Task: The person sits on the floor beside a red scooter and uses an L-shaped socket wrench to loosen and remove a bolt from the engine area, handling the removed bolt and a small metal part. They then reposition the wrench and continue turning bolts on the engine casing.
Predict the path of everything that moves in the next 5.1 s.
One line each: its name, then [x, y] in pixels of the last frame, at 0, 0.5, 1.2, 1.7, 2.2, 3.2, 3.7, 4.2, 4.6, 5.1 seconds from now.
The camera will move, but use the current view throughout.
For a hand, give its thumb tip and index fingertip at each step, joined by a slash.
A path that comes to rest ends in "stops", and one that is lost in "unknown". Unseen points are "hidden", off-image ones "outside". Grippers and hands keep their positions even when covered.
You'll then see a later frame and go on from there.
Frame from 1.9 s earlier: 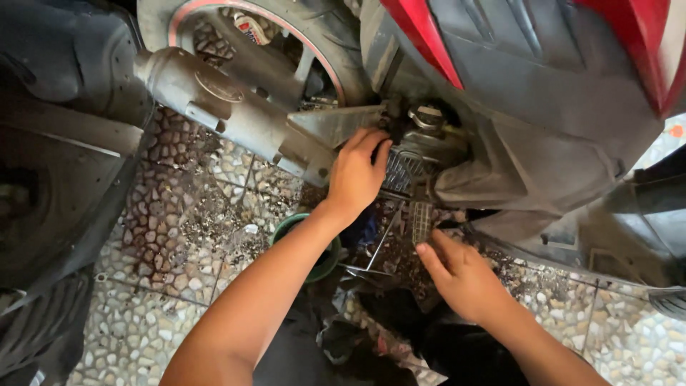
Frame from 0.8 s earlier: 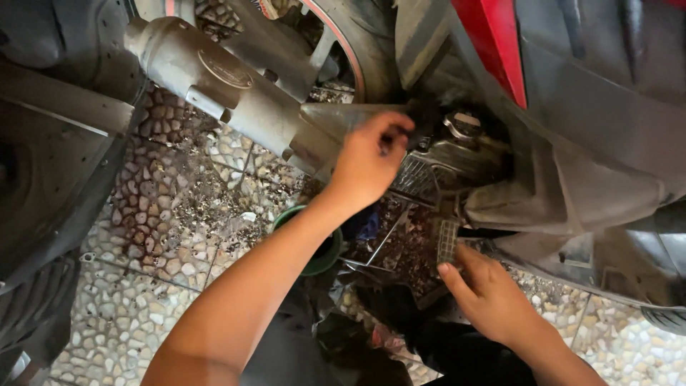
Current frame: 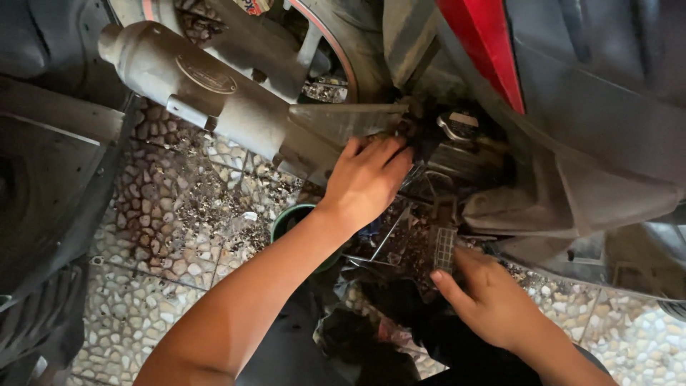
left hand: [395, 173]/[406, 155] [384, 133]/[378, 138] [406, 157]/[410, 143] [373, 160]/[388, 144] [402, 157]/[400, 144] [392, 154]/[404, 129] [384, 159]/[409, 129] [376, 143]/[377, 129] [380, 140]/[377, 127] [387, 137]/[386, 117]
right hand: [436, 274]/[438, 263] [439, 268]/[447, 265] [438, 259]/[441, 260] [437, 264]/[438, 263] [436, 271]/[437, 269] [439, 265]/[443, 270] [436, 266]/[440, 271] [437, 306]/[446, 278] [435, 275]/[453, 231] [427, 261]/[461, 220]

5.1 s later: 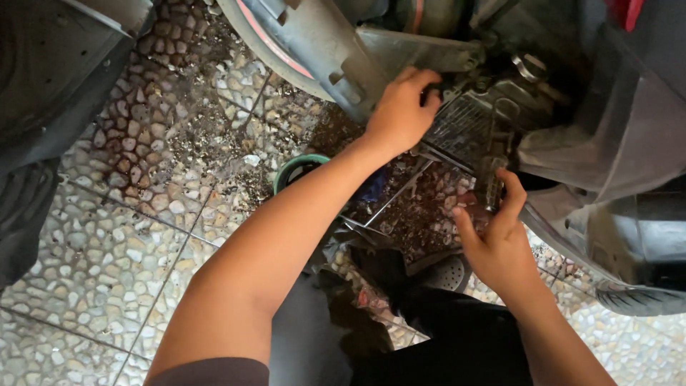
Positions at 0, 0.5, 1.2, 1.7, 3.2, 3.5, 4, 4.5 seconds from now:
left hand: [436, 92]/[437, 73] [451, 109]/[467, 83] [453, 94]/[461, 78] [452, 86]/[447, 77] [439, 75]/[437, 68] [456, 83]/[455, 76] [451, 99]/[465, 91] [436, 77]/[432, 74]
right hand: [459, 212]/[502, 173] [448, 212]/[494, 171] [437, 209]/[484, 166] [438, 210]/[481, 164] [443, 213]/[468, 174] stops

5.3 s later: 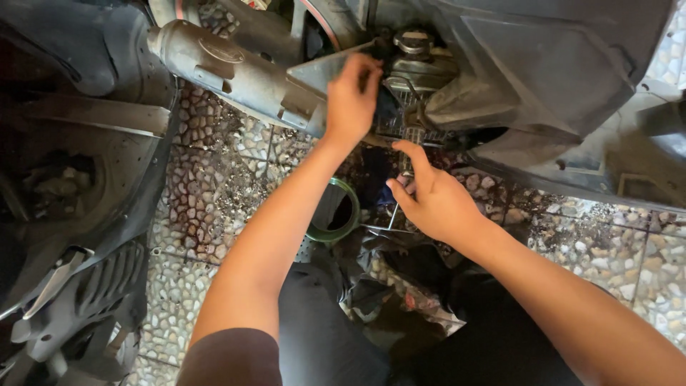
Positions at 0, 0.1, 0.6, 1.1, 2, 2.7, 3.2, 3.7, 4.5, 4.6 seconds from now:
left hand: [373, 71]/[369, 65] [379, 74]/[376, 67] [381, 77]/[375, 69] [385, 74]/[380, 63] [382, 78]/[376, 69] [379, 86]/[378, 69] [380, 78]/[375, 65] [383, 90]/[377, 72] [369, 88]/[366, 73] [353, 110]/[351, 96]
right hand: [392, 185]/[400, 142] [392, 186]/[400, 143] [393, 186]/[401, 144] [392, 185]/[400, 143] [392, 185]/[398, 147] [390, 186]/[396, 147] [389, 188]/[394, 148] [390, 189]/[397, 149] [398, 195]/[401, 152] [402, 199]/[404, 153]

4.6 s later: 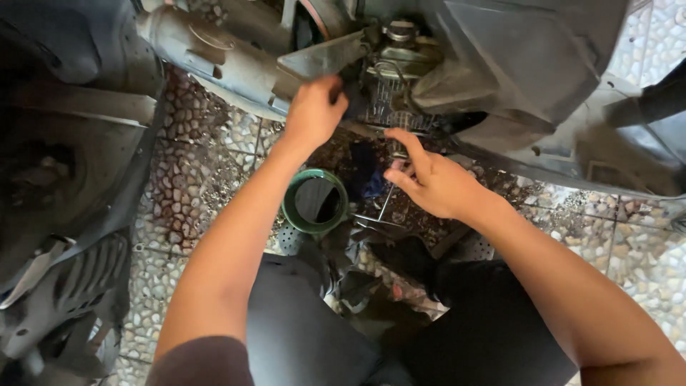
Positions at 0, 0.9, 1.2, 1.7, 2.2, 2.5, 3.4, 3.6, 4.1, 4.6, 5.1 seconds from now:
metal T-handle socket wrench: [389, 194] [389, 194] [389, 194] [397, 177] [300, 178] [174, 254] [219, 151] [221, 147] [243, 141] [233, 135] [158, 131]
left hand: [342, 94]/[339, 80] [389, 169]/[395, 158] [359, 157]/[363, 148] [353, 149]/[356, 143] [341, 138]/[345, 131] [372, 129]/[388, 137] [373, 84]/[380, 106] [372, 84]/[382, 104] [368, 80]/[375, 109] [371, 79]/[372, 111] [321, 173]/[354, 181]
right hand: [390, 177]/[392, 132] [391, 219]/[386, 212] [394, 227]/[400, 213] [399, 205]/[396, 204] [388, 214]/[391, 216] [359, 219]/[351, 225] [339, 248]/[345, 260] [340, 248]/[344, 258] [371, 238]/[358, 249] [335, 233]/[321, 245] [363, 232]/[362, 247]

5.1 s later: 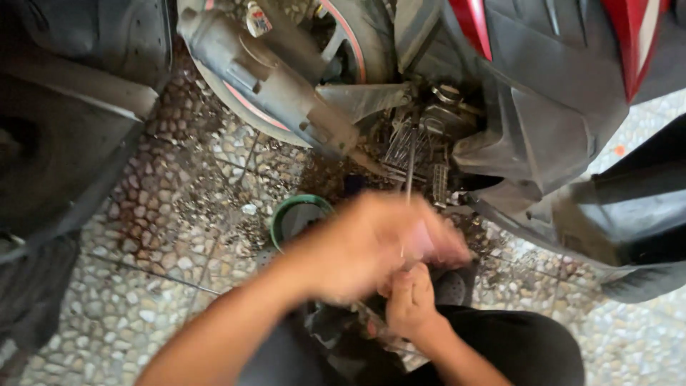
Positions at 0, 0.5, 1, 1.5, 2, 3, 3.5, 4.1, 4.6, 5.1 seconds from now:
metal T-handle socket wrench: [409, 188] [408, 209] [427, 255] [433, 361] [434, 293] [467, 318] outside [525, 274] [545, 246] [475, 211]
left hand: [439, 226]/[453, 236] [433, 209]/[411, 253] [323, 188]/[333, 223] [329, 215]/[333, 238] [372, 231]/[363, 244] [396, 268]/[394, 256] [415, 283]/[421, 269] [401, 189]/[414, 195] [408, 178]/[413, 192] [407, 164]/[415, 165]
right hand: [403, 273]/[390, 286] [392, 260]/[395, 246] [389, 251]/[410, 282] [392, 272]/[426, 276] [403, 273]/[437, 268] [354, 232]/[358, 247] [301, 252]/[321, 258] [362, 275]/[369, 254] [397, 288]/[388, 267] [390, 298]/[383, 276]

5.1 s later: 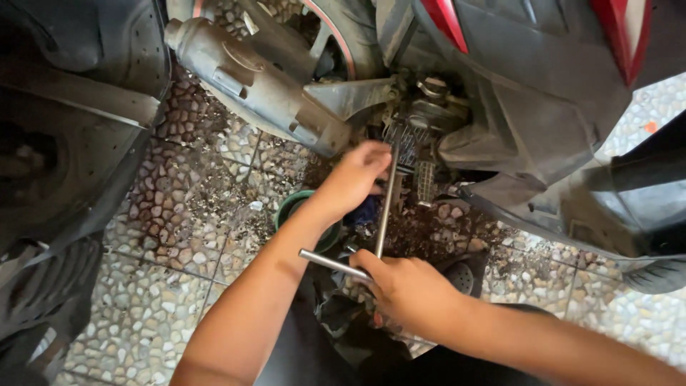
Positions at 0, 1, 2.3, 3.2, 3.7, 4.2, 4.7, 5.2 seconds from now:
metal T-handle socket wrench: [387, 206] [388, 199] [369, 199] [393, 213] [387, 217] [383, 212] [382, 213] [378, 209]
left hand: [388, 156]/[398, 157] [282, 216]/[285, 264] [313, 204]/[309, 245] [307, 227]/[316, 269] [286, 241]/[302, 278] [283, 235]/[292, 265] [272, 226]/[286, 259] [275, 227]/[286, 255]
right hand: [370, 290]/[364, 269] [359, 296]/[366, 286] [334, 274]/[333, 261] [478, 301]/[450, 301] [494, 284]/[465, 308] [496, 285]/[460, 293] [355, 295]/[387, 283] [344, 280]/[370, 291]

